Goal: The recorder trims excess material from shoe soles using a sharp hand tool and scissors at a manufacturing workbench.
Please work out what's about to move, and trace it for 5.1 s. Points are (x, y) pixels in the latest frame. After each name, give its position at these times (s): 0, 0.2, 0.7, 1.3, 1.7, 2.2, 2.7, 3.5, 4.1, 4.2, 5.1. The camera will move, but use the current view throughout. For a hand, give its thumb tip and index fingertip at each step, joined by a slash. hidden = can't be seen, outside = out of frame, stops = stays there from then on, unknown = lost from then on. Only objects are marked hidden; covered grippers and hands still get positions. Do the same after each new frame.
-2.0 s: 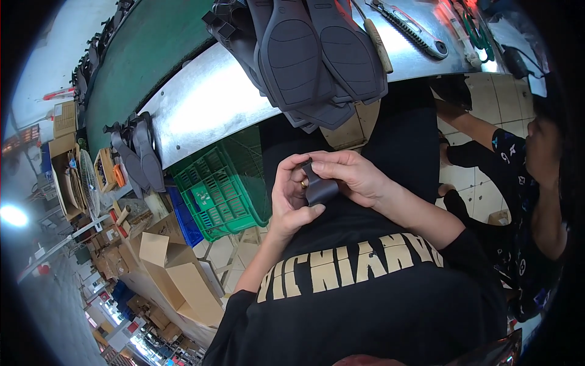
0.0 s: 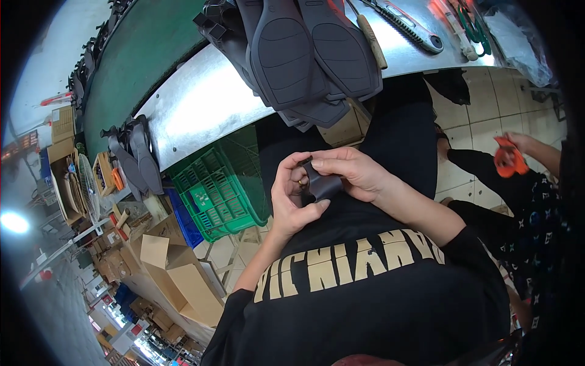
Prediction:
dark grey shoe sole: (324, 186) (323, 186) (327, 187) (324, 186) (326, 186) (327, 185) (326, 184) (317, 183) (338, 168) (333, 170) (301, 207)
left hand: (325, 202)/(306, 153) (325, 201)/(305, 153) (328, 204)/(310, 156) (328, 202)/(307, 153) (331, 201)/(310, 156) (333, 198)/(309, 153) (332, 194)/(310, 151) (331, 194)/(306, 149) (346, 189)/(322, 140) (340, 194)/(312, 145) (318, 237)/(271, 197)
right hand: (316, 160)/(302, 161) (316, 161)/(302, 162) (317, 164)/(304, 160) (314, 164)/(301, 163) (315, 166)/(303, 164) (314, 166)/(301, 163) (314, 164)/(302, 162) (309, 162)/(297, 162) (338, 142)/(326, 140) (332, 142)/(321, 141) (284, 181)/(280, 185)

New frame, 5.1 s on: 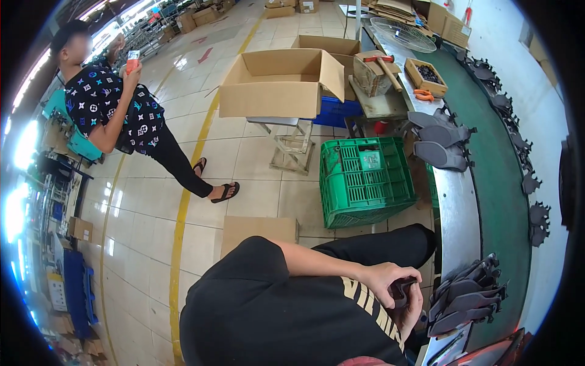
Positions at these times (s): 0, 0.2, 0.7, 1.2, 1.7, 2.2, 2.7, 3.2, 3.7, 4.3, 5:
dark grey shoe sole: (400, 292) (401, 289) (399, 282) (399, 281) (400, 279) (402, 282) (397, 288) (391, 314) (401, 303) (430, 289) (428, 279)
left hand: (389, 305)/(419, 280) (389, 302)/(419, 278) (389, 296)/(417, 270) (390, 294)/(418, 268) (391, 294)/(418, 267) (393, 295)/(420, 269) (387, 298)/(417, 278) (380, 320)/(412, 310) (388, 311)/(419, 302) (417, 297)/(446, 277) (431, 288)/(456, 260)

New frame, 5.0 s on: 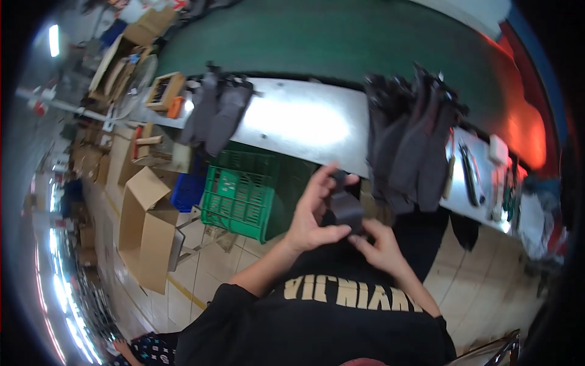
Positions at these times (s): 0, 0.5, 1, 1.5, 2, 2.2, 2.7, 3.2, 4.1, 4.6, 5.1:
dark grey shoe sole: (346, 209) (241, 156) (221, 113) stops
dark grey shoe sole: (435, 151) (435, 151) (435, 151) (428, 154) (454, 173) (438, 187) (443, 224) (462, 262) (453, 258) (447, 258) (448, 266)
left hand: (346, 228)/(336, 164) (242, 140)/(241, 98) (216, 97)/(207, 89) (332, 166)/(332, 152) (368, 182)/(373, 187) (355, 172)/(360, 175) (344, 160)/(352, 171) (353, 160)/(357, 171) (352, 161)/(357, 172) (354, 159)/(356, 173) (353, 157)/(358, 168)
right hand: (352, 238)/(353, 223) (327, 234)/(321, 213) (395, 240)/(391, 224) (432, 142)/(446, 139) (457, 185)/(466, 182) (438, 217)/(449, 211) (436, 238)/(447, 233) (467, 265)/(475, 260) (460, 259)/(465, 254) (444, 265)/(451, 264) (448, 270)/(454, 268)

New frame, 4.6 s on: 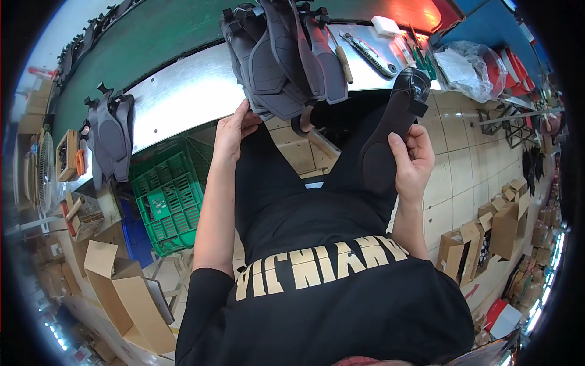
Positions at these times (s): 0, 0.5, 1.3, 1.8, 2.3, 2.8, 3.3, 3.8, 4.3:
dark grey shoe sole: (391, 131) (399, 139) (378, 136) (344, 145) (352, 123) (336, 134) (324, 158) (332, 166) (311, 162)
left hand: (244, 101)/(255, 115) (243, 101)/(255, 110) (279, 151)/(288, 158) (305, 145)/(299, 116) (368, 141)/(359, 105) (350, 148)/(346, 115) (339, 171)/(330, 150) (343, 180)/(335, 156) (329, 176)/(321, 153)
right hand: (393, 135)/(399, 131) (401, 140)/(405, 136) (377, 142)/(383, 136) (350, 150)/(349, 142) (359, 141)/(364, 136) (347, 162)/(349, 157) (326, 149)/(317, 127) (330, 148)/(323, 141) (358, 71)/(353, 62)

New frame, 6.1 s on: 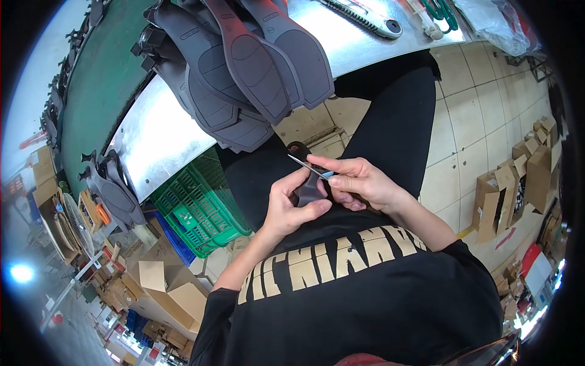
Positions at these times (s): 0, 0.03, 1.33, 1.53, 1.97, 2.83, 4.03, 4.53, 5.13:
dark grey shoe sole: (310, 190) (309, 190) (310, 189) (314, 189) (324, 187) (319, 178) (155, 134) (169, 134) (165, 139)
dark grey shoe sole: (250, 59) (250, 59) (250, 59) (250, 59) (250, 59) (250, 59) (255, 50) (256, 39) (278, 160)
wooden-handled trimming tool: (329, 178) (329, 179) (333, 176) (328, 184) (340, 179) (353, 156) (271, 8) outside (336, 153)
left hand: (327, 206)/(320, 193) (326, 205)/(320, 192) (326, 202)/(324, 190) (336, 198)/(328, 185) (344, 201)/(330, 185) (332, 189)/(318, 148) (115, 129)/(130, 135) (138, 106)/(110, 109) (288, 173)/(227, 92)
right hand: (331, 180)/(311, 159) (331, 180)/(311, 159) (333, 181)/(311, 159) (330, 184)/(310, 159) (341, 178)/(318, 155) (346, 160)/(332, 156) (247, 34)/(255, 15) (245, 20)/(257, 4) (295, 170)/(292, 143)

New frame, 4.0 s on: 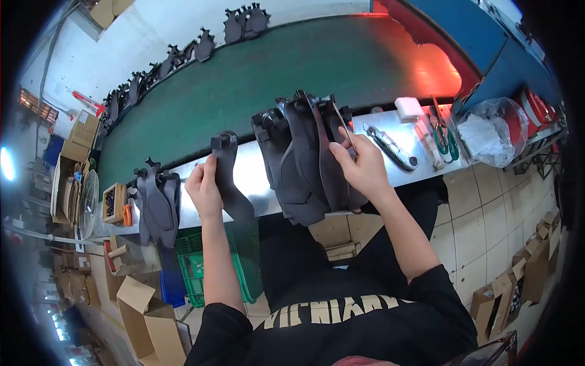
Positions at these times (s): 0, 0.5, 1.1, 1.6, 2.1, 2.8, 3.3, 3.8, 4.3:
dark grey shoe sole: (229, 183) (240, 189) (236, 192) stops
dark grey shoe sole: (331, 160) (331, 153) (324, 234) (296, 254) (305, 278) (316, 284) (314, 287) (314, 284) (316, 289)
wooden-handled trimming tool: (350, 139) (354, 130) (365, 231) (337, 232) (332, 269) (336, 273) (337, 276) stops
left hand: (211, 161)/(218, 172) (237, 157)/(214, 144) (334, 238)/(308, 180) (308, 252)/(302, 207) (313, 274)/(327, 248) (326, 290)/(331, 267) (323, 294)/(332, 270) (322, 288)/(330, 270) (326, 295)/(331, 277)
right hand: (333, 150)/(338, 138) (332, 140)/(338, 129) (336, 240)/(339, 223) (338, 240)/(331, 223) (334, 271)/(324, 241) (336, 274)/(322, 257) (337, 277)/(322, 262) (338, 278)/(324, 256) (341, 276)/(326, 262)

